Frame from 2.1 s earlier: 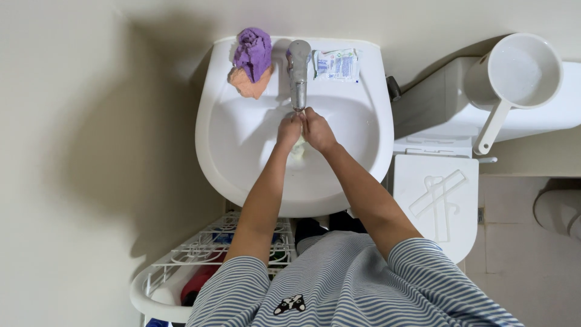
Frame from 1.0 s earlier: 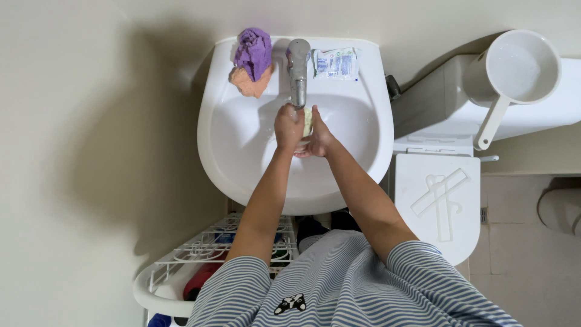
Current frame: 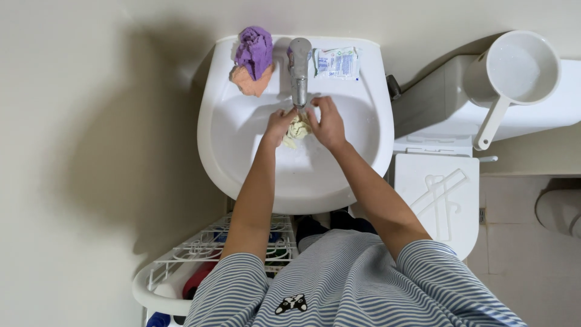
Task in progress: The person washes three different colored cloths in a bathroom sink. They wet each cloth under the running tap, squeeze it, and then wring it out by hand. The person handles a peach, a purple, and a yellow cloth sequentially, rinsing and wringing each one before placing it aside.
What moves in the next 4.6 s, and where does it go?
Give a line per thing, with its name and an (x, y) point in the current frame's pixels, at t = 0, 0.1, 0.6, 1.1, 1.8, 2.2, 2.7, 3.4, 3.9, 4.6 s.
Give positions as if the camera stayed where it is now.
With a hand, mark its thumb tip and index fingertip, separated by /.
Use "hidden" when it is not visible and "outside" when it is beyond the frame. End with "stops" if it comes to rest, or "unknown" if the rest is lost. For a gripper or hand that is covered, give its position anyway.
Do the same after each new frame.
pale yellow cloth: (297, 129) (295, 126) (298, 122) (297, 125) (291, 127) (295, 129) (304, 137) (301, 145) (299, 144) (296, 133)
left hand: (296, 108)/(294, 116) (296, 106)/(293, 111) (296, 111)/(292, 110) (294, 105)/(295, 105) (274, 107)/(288, 108) (271, 112)/(285, 115) (301, 113)/(308, 116) (297, 118)/(306, 122) (296, 113)/(302, 115) (295, 135)/(282, 111)
right hand: (305, 111)/(313, 104) (310, 95)/(312, 91) (298, 86)/(292, 74) (315, 98)/(308, 93) (305, 123)/(302, 113) (311, 114)/(304, 118) (315, 128)/(314, 121) (296, 115)/(298, 117) (302, 117)/(301, 122) (304, 117)/(302, 115)

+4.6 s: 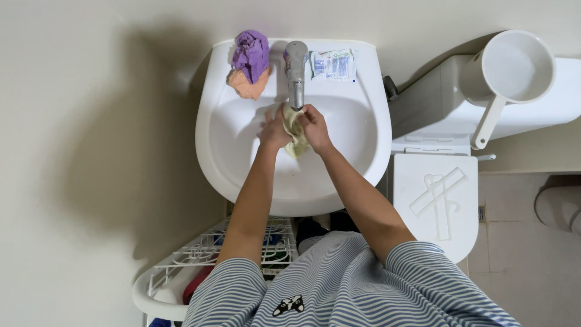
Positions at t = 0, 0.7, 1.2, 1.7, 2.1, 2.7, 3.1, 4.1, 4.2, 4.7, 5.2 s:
pale yellow cloth: (294, 133) (304, 124) (297, 125) (299, 115) (301, 129) (290, 115) (292, 118) (295, 126) (295, 124) (296, 128) (302, 135)
left hand: (293, 135)/(281, 110) (298, 113)/(303, 111) (284, 110)/(290, 111) (283, 111)/(293, 116) (295, 107)/(301, 109) (295, 111)/(294, 103) (287, 114)/(289, 111) (280, 105)/(286, 108) (278, 102)/(284, 107) (277, 101)/(285, 108) (300, 107)/(305, 112)
right hand: (302, 116)/(300, 114) (310, 111)/(302, 110) (303, 109)/(294, 120) (298, 110)/(295, 117) (309, 109)/(304, 114) (296, 109)/(286, 112) (294, 114)/(299, 110) (310, 117)/(308, 118) (315, 108)/(309, 117) (316, 111)/(312, 113) (310, 103)/(311, 109)

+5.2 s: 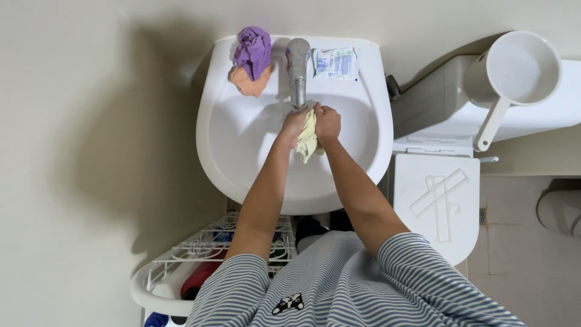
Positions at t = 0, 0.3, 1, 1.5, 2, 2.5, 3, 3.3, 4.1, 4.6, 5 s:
pale yellow cloth: (308, 134) (298, 126) (301, 136) (297, 111) (294, 137) (301, 117) (279, 108) (292, 127) (298, 119) (300, 137) (293, 127)
left hand: (306, 106)/(311, 112) (300, 106)/(301, 102) (301, 106)/(300, 109) (308, 105)/(302, 105) (300, 111)/(303, 119) (298, 104)/(300, 105) (291, 100)/(291, 101) (282, 103)/(291, 108) (273, 97)/(280, 100) (294, 109)/(302, 113) (281, 104)/(285, 105)
right hand: (317, 103)/(317, 109) (315, 104)/(311, 111) (305, 112)/(297, 115) (304, 103)/(291, 107) (299, 114)/(301, 117) (319, 102)/(313, 106) (298, 105)/(305, 108) (292, 117)/(301, 115) (312, 116)/(312, 115) (305, 105)/(304, 104) (305, 122)/(309, 123)

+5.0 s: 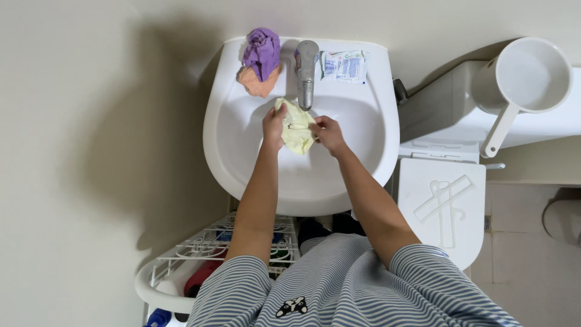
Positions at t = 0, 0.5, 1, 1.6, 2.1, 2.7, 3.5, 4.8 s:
pale yellow cloth: (296, 128) (303, 132) (300, 131) (302, 127) (307, 131) (298, 146) (300, 126) (300, 130)
left hand: (285, 105)/(288, 106) (296, 111)/(303, 116) (297, 110)/(302, 108) (287, 100)/(299, 104) (291, 115)/(301, 120) (299, 109)/(307, 113) (294, 106)/(294, 100) (296, 103)/(294, 106)
right hand: (308, 124)/(312, 124) (311, 110)/(311, 119) (311, 118)/(311, 125) (312, 120)/(308, 118) (321, 110)/(312, 112) (290, 107)/(303, 116) (303, 116)/(298, 111) (316, 101)/(321, 69)

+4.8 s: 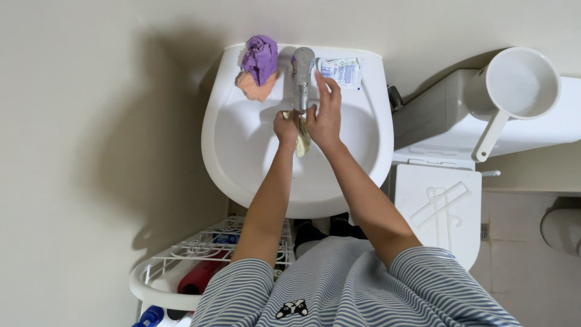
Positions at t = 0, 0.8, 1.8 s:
pale yellow cloth: (300, 136) (313, 125) (333, 95)
left hand: (296, 109)/(294, 113) (310, 113)/(309, 116) (329, 93)/(327, 91)
right hand: (316, 107)/(321, 76) (316, 111)/(307, 116) (357, 78)/(357, 85)

